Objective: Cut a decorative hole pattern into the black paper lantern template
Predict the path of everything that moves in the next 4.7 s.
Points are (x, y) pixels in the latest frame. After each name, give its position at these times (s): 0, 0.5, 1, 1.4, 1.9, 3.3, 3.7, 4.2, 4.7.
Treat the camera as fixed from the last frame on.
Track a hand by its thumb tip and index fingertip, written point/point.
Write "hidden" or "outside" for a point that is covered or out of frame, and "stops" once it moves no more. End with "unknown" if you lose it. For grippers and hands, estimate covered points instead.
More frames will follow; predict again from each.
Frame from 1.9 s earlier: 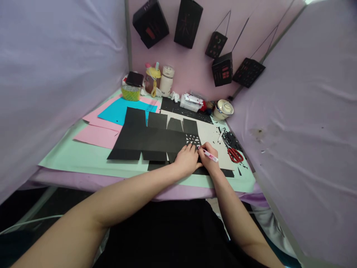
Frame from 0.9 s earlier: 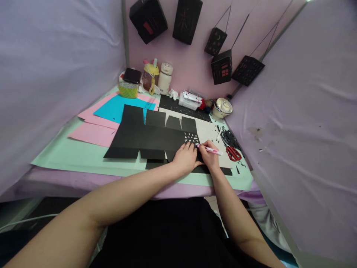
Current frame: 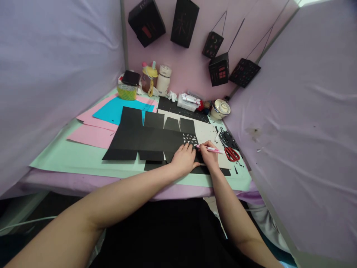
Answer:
pink pen-style craft knife: (210, 149) (210, 149) (213, 150) (208, 151) (202, 153) (216, 142) (212, 145) stops
right hand: (201, 145)/(201, 149) (201, 145)/(201, 149) (202, 145)/(202, 148) (200, 144)/(198, 140) (197, 146)/(193, 143) (205, 141)/(203, 140) (203, 146)/(204, 146) stops

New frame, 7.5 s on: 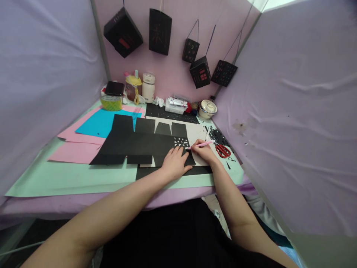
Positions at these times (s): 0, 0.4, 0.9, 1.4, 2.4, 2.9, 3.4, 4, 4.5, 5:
black paper lantern template: (144, 144) (144, 144) (144, 143) (144, 143) (144, 144) (144, 144) (144, 144) (144, 144) (146, 145) (152, 125)
pink pen-style craft knife: (202, 144) (203, 144) (204, 144) (201, 145) (202, 145) (204, 145) (207, 145) (198, 156) (206, 148) (207, 140)
left hand: (192, 166)/(188, 152) (192, 166)/(188, 153) (192, 166)/(188, 152) (192, 166)/(188, 152) (192, 166)/(188, 152) (192, 166)/(188, 152) (192, 166)/(188, 153) (191, 166)/(188, 153) (189, 156)/(191, 151) (193, 160)/(192, 150)
right hand: (193, 148)/(195, 148) (193, 147)/(196, 148) (194, 147)/(196, 148) (192, 147)/(194, 148) (193, 147)/(196, 148) (193, 147)/(196, 149) (196, 143)/(197, 144) (191, 151)/(192, 146) (199, 140)/(199, 143) (196, 135)/(196, 136)

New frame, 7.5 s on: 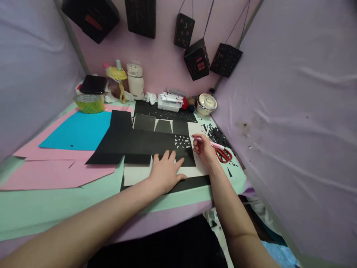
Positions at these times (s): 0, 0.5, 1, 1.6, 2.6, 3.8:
black paper lantern template: (144, 143) (139, 147) (136, 153) hidden (134, 153) (135, 149)
pink pen-style craft knife: (208, 142) (196, 137) (195, 145) (195, 143) (195, 139) (198, 135)
left hand: (187, 174)/(183, 159) (177, 165)/(183, 150) (177, 165)/(182, 148) unknown
right hand: (200, 136)/(194, 137) (185, 138)/(185, 137) (184, 145)/(187, 146) (184, 144)/(187, 145) (184, 142)/(187, 144) (190, 134)/(191, 135)

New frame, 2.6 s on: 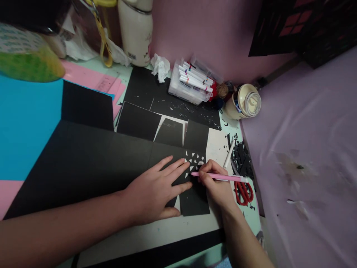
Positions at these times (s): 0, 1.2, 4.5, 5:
black paper lantern template: (117, 165) (118, 159) hidden (133, 162)
pink pen-style craft knife: (219, 176) (227, 173) hidden (243, 214)
right hand: (200, 172)/(204, 177) (213, 166)/(214, 165) unknown

